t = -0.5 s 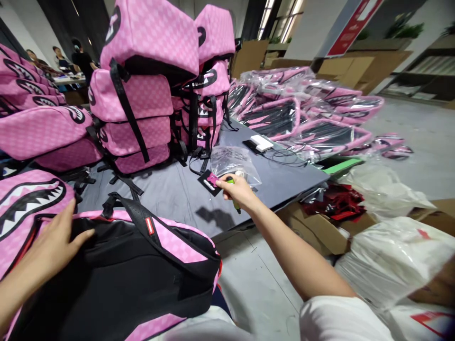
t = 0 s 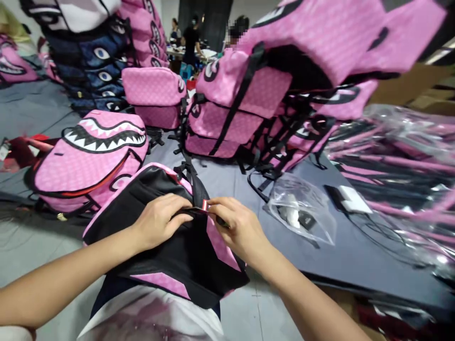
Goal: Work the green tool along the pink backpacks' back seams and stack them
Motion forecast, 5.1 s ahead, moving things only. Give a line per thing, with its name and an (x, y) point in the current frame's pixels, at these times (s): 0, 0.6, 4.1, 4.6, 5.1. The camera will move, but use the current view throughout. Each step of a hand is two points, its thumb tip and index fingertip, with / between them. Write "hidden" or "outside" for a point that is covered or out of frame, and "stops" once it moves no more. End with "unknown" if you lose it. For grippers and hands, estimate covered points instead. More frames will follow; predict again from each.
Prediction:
pink shark-print backpack with black back: (167, 237) (163, 240) (147, 49) stops
pink shark-print backpack with black back: (92, 159) (92, 159) (96, 158) (105, 180) (165, 237)
black and pink card tag: (197, 209) (160, 197) hidden hidden hidden
left hand: (188, 212)/(189, 205) (144, 203)/(143, 188) (127, 177)/(111, 159) (96, 151)/(97, 150) (104, 226)/(102, 214)
right hand: (214, 211)/(208, 215) (172, 197)/(168, 200) unknown

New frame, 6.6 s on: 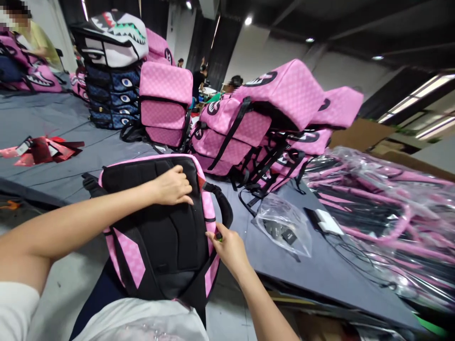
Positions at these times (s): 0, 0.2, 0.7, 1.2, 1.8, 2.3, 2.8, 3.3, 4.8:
pink shark-print backpack with black back: (160, 227) (164, 222) (163, 216) (164, 205) (172, 208) (170, 208) (165, 206) (167, 207) (168, 211)
green pen-shaped tool: (218, 236) (219, 231) (221, 237) (229, 220) (226, 206) (230, 217) (222, 213) stops
left hand: (196, 202)/(185, 192) (191, 193)/(185, 182) (199, 188)/(193, 178) (196, 204)/(199, 201) (200, 208)/(199, 204) (201, 211)/(202, 210) stops
right hand: (209, 229)/(211, 229) (210, 232)/(212, 232) (214, 234)/(217, 234) (223, 212)/(216, 211) (221, 200)/(220, 202) (224, 207)/(219, 213) (216, 206)/(214, 212) stops

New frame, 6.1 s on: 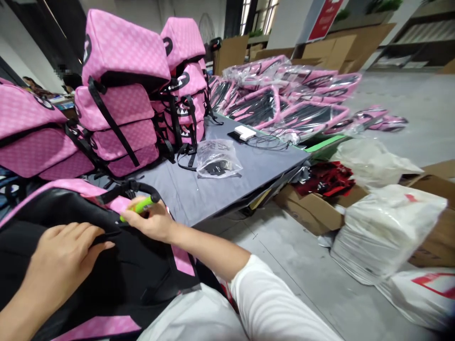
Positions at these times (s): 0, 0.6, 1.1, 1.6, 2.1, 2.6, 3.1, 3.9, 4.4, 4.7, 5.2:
pink shark-print backpack with black back: (96, 270) (125, 280) (120, 277) (125, 270) (124, 264) (131, 257) (136, 261) stops
green pen-shaped tool: (139, 207) (135, 242) (121, 248) (130, 248) (134, 251) (139, 233) (138, 224) (137, 223) stops
right hand: (120, 214)/(125, 216) (129, 235)/(112, 242) (114, 244)/(100, 248) (120, 250)/(113, 249) (110, 261)/(112, 241) (127, 241)/(124, 232) (131, 231)/(129, 228) (134, 229)/(125, 230) (133, 229)/(123, 233) (137, 226)/(123, 235) (138, 225)/(123, 235)

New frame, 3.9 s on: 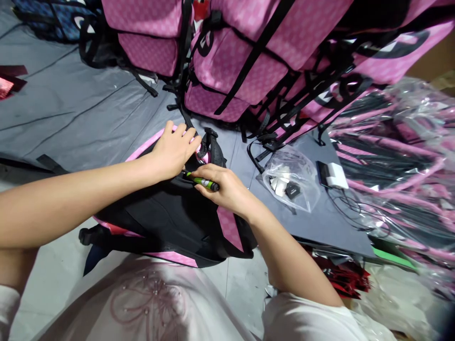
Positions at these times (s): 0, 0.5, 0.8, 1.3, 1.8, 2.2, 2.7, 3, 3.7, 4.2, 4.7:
pink shark-print backpack with black back: (174, 207) (175, 207) (176, 207) (176, 207) (175, 207) (175, 208) (176, 209) (176, 210) (184, 215) (189, 215) (193, 214)
green pen-shaped tool: (203, 182) (202, 183) (204, 183) (200, 182) (195, 182) (199, 185) (195, 185) (198, 187) (194, 189) (197, 193) (179, 189)
left hand: (187, 158)/(200, 139) (185, 156)/(200, 138) (184, 159)/(200, 138) (184, 157)/(199, 137) (183, 157)/(198, 137) (184, 156)/(198, 138) (184, 158)/(199, 138) (170, 173)/(199, 137) (159, 165)/(197, 133) (153, 162)/(178, 112) (150, 159)/(179, 117)
right hand: (196, 185)/(187, 177) (196, 185)/(185, 180) (202, 185)/(185, 183) (203, 185)/(184, 181) (191, 183)/(185, 177) (188, 180)/(186, 179) (187, 180)/(185, 178) (190, 183)/(188, 182) (189, 186)/(187, 184) (191, 191)/(188, 187) (173, 188)/(169, 179)

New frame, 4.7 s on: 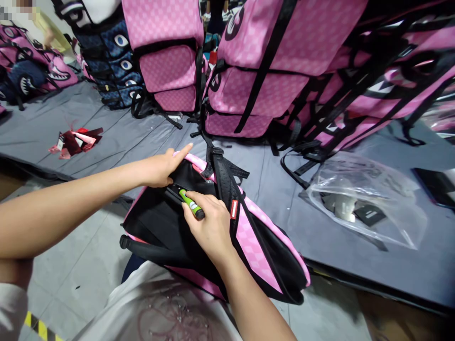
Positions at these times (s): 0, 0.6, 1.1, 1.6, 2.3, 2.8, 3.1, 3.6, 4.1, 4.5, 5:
pink shark-print backpack with black back: (210, 232) (207, 230) (208, 226) (209, 227) (207, 225) (210, 223) (212, 223) stops
green pen-shaped tool: (191, 204) (187, 193) (188, 191) (194, 193) (195, 190) (191, 186) (195, 188) (192, 185) (191, 184) (192, 185) (195, 189)
left hand: (169, 179)/(191, 144) (172, 176)/(193, 145) (175, 175)/(195, 145) (176, 175)/(195, 145) (179, 175)/(196, 145) (179, 172)/(196, 144) stops
right hand: (185, 203)/(182, 195) (183, 195)/(179, 187) (185, 195)/(178, 186) (187, 194)/(183, 184) (187, 192)/(186, 182) (186, 187)/(181, 179) (190, 187)/(185, 180) (188, 187)/(184, 180) (185, 184)/(181, 178) (188, 186)/(184, 179) (191, 187)/(186, 180)

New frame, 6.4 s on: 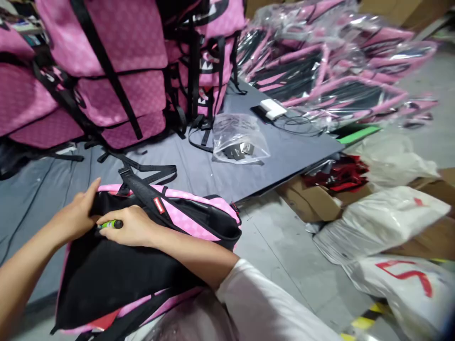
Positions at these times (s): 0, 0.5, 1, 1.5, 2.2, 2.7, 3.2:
pink shark-print backpack with black back: (142, 258) (143, 259) (147, 252) (149, 257) (118, 310) (138, 281) (144, 276)
green pen-shaped tool: (110, 224) (206, 187) (259, 167) (267, 170) (174, 239) (154, 232) (147, 204)
black and pink card tag: hidden hidden hidden (240, 155) (111, 223) (106, 225) hidden
left hand: (100, 212)/(97, 181) (104, 215)/(94, 180) (105, 215)/(95, 180) (108, 210)/(94, 182) (112, 236)/(118, 236) (92, 255)/(61, 242) (94, 253)/(75, 245)
right hand: (99, 234)/(95, 225) (236, 160)/(237, 158) (244, 154)/(243, 154) (244, 158)/(243, 158) (130, 234)/(142, 222) (112, 218)/(111, 220) (124, 227)/(123, 230)

